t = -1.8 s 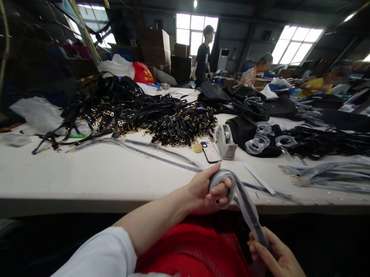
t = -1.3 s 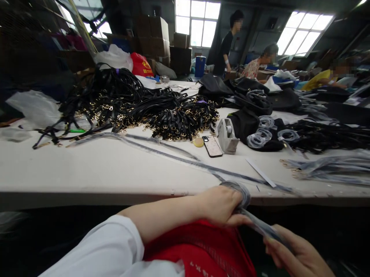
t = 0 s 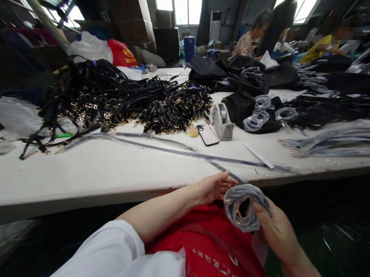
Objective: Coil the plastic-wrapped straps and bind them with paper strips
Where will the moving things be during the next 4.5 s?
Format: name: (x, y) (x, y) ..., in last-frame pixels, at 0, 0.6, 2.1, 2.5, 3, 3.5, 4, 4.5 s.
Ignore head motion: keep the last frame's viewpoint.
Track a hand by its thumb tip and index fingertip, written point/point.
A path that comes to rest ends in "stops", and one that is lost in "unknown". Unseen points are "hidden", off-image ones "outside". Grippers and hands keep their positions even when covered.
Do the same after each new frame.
plastic-wrapped black strap: (246, 206) (237, 194) (228, 222) (230, 220) (222, 227) (223, 229) stops
white paper strip: (258, 155) (258, 155) (253, 151) (257, 147) (239, 159) stops
left hand: (233, 174)/(241, 189) (227, 169)/(231, 171) (230, 209)/(232, 215) (232, 206)/(233, 215) (230, 207)/(236, 216) stops
right hand: (248, 204)/(240, 198) (240, 204)/(233, 196) (259, 156)/(259, 157) (267, 152)/(264, 155) (251, 165)/(250, 165) (248, 167)/(246, 167) stops

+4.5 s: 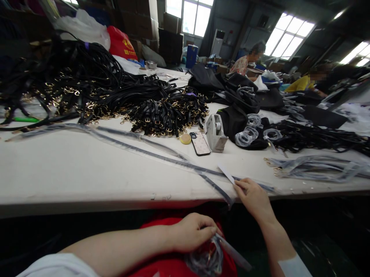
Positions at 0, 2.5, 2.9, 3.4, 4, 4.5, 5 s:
plastic-wrapped black strap: (206, 256) (207, 254) (208, 260) (218, 260) (214, 252) (212, 253) (211, 212)
white paper strip: hidden outside (216, 238) (225, 239) (218, 233) (211, 234) (215, 207)
left hand: (215, 230)/(222, 238) (217, 228)/(219, 232) (216, 232)/(216, 247) (219, 245)/(220, 255) (215, 238)/(211, 228) (216, 245)/(213, 238) (218, 204)/(220, 203)
right hand: (237, 185)/(234, 184) outside (221, 230)/(218, 229) (215, 224)/(215, 234) (217, 231)/(215, 239) (220, 235)/(215, 240) (240, 207)/(230, 195)

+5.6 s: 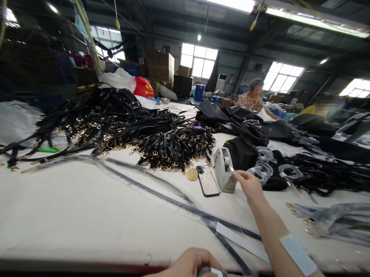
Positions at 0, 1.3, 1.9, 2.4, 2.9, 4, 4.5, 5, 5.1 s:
plastic-wrapped black strap: (209, 272) (218, 257) (230, 259) (245, 267) (246, 272) outside (263, 249) (263, 155) (263, 155)
white paper strip: (216, 272) outside outside outside outside outside (283, 250) hidden hidden
left hand: outside (225, 276)/(230, 260) outside outside outside outside unknown
right hand: (233, 172)/(233, 175) outside outside outside unknown

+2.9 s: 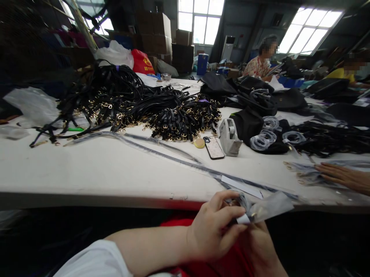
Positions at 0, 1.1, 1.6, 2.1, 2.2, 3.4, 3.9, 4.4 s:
plastic-wrapped black strap: (243, 206) (230, 212) (259, 195) (268, 123) stops
plastic-wrapped black strap: (176, 160) (176, 160) (176, 160) (176, 160) (176, 160) (227, 219) (222, 188) (255, 239)
white paper strip: (243, 219) (231, 213) (272, 185) hidden hidden hidden hidden hidden
left hand: (242, 232)/(248, 215) (233, 205)/(230, 207) unknown

